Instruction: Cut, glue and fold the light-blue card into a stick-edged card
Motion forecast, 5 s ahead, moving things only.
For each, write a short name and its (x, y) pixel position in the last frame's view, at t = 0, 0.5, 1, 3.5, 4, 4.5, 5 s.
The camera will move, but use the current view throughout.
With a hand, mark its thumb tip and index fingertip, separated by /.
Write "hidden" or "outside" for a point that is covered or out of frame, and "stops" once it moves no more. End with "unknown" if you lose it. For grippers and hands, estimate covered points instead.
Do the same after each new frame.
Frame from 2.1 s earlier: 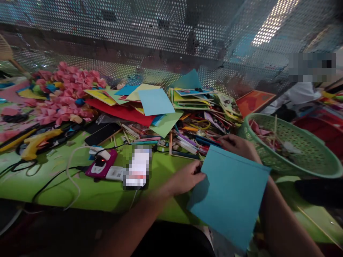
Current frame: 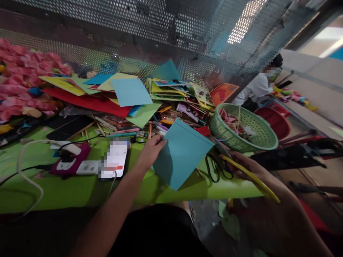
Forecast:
light-blue card: (181, 153) (181, 156) (181, 157) (181, 167) (182, 169) (183, 175) (184, 175)
yellow-handled scissors: hidden (235, 171) (234, 171) (227, 173) stops
left hand: (168, 140)/(169, 141) (170, 142)/(170, 144) (170, 143)/(169, 145) (172, 147)/(170, 151) (173, 148)/(172, 152) (175, 153)/(174, 155) (176, 152)/(175, 154)

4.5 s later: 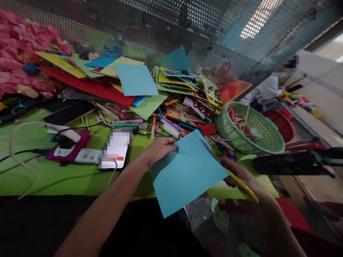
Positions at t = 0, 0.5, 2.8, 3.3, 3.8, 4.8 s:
light-blue card: (186, 171) (188, 172) (180, 161) (180, 162) (180, 162) (179, 164)
yellow-handled scissors: (229, 173) (231, 175) hidden hidden (235, 177) (235, 179)
left hand: (180, 149)/(178, 151) (181, 148)/(179, 150) (175, 140)/(171, 144) stops

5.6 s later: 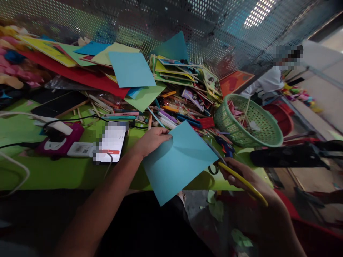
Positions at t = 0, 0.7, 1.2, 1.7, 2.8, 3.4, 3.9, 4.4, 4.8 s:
light-blue card: (178, 161) (179, 163) (179, 163) (180, 164) (181, 168) (182, 168) stops
left hand: (174, 136)/(172, 140) (175, 137)/(173, 140) (175, 137)/(173, 140) (175, 139)/(172, 143) (177, 142)/(175, 144) stops

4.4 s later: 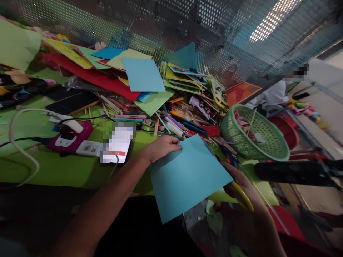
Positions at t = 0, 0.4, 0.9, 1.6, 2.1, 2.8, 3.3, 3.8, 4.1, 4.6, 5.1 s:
light-blue card: (189, 177) (189, 177) (189, 179) (189, 180) (189, 181) (192, 181) (196, 172) (178, 178) (181, 183) (181, 178) (181, 175)
yellow-handled scissors: (234, 183) (234, 182) (233, 181) (231, 180) (227, 176) (217, 150) (180, 118) (185, 118) stops
thin wooden stick: hidden hidden hidden hidden hidden hidden hidden (189, 144) (189, 144) (193, 147) (215, 129)
left hand: (184, 149)/(183, 151) (184, 149)/(182, 151) (185, 151)/(184, 152) (185, 152)/(184, 154) (186, 153)/(185, 155) (188, 152)/(186, 155) (187, 143)/(180, 148) (184, 153)/(182, 156) (178, 156)/(183, 144) (170, 199)/(179, 184) (170, 196)/(178, 181)

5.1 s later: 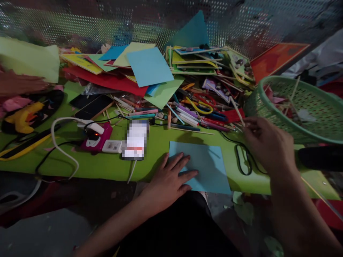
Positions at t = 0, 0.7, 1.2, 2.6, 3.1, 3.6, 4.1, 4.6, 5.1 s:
thin wooden stick: (237, 112) (187, 142) (184, 142) (196, 142) (199, 142) (198, 143) (196, 144) (195, 137) (195, 137)
left hand: (190, 186)/(197, 172) (182, 171)/(182, 157) (180, 165)/(180, 150) (181, 165)/(178, 147) (180, 161)/(180, 144) (180, 162)/(180, 146) (182, 163)/(179, 146) (181, 165)/(184, 154) (178, 164)/(183, 159)
right hand: (244, 127)/(243, 120) (203, 148)/(197, 147) (200, 147)/(192, 145) (223, 153)/(217, 145) (227, 149)/(222, 144) (223, 150)/(219, 148) (220, 150)/(218, 148) (246, 143)/(245, 139) (263, 150)/(275, 147)

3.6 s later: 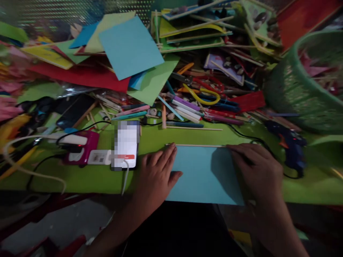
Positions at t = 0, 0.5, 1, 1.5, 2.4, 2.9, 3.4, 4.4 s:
light-blue card: (203, 174) (202, 176) (198, 174) (200, 175) (200, 176) (197, 177) (194, 180) (193, 179)
thin wooden stick: (199, 146) (198, 146) (197, 137) stops
dark-blue hot glue gun: (289, 143) (289, 143) (289, 143) (292, 144) (253, 157) (222, 168) (200, 161) (200, 157)
left hand: (179, 169)/(178, 149) (181, 171)/(177, 150) (179, 174)/(183, 160) (176, 174)/(182, 167) (175, 180)/(180, 174) (175, 182)/(180, 173) stops
right hand: (233, 151)/(227, 147) (229, 151)/(225, 147) (265, 144)/(264, 137) (288, 147)/(305, 141) unknown

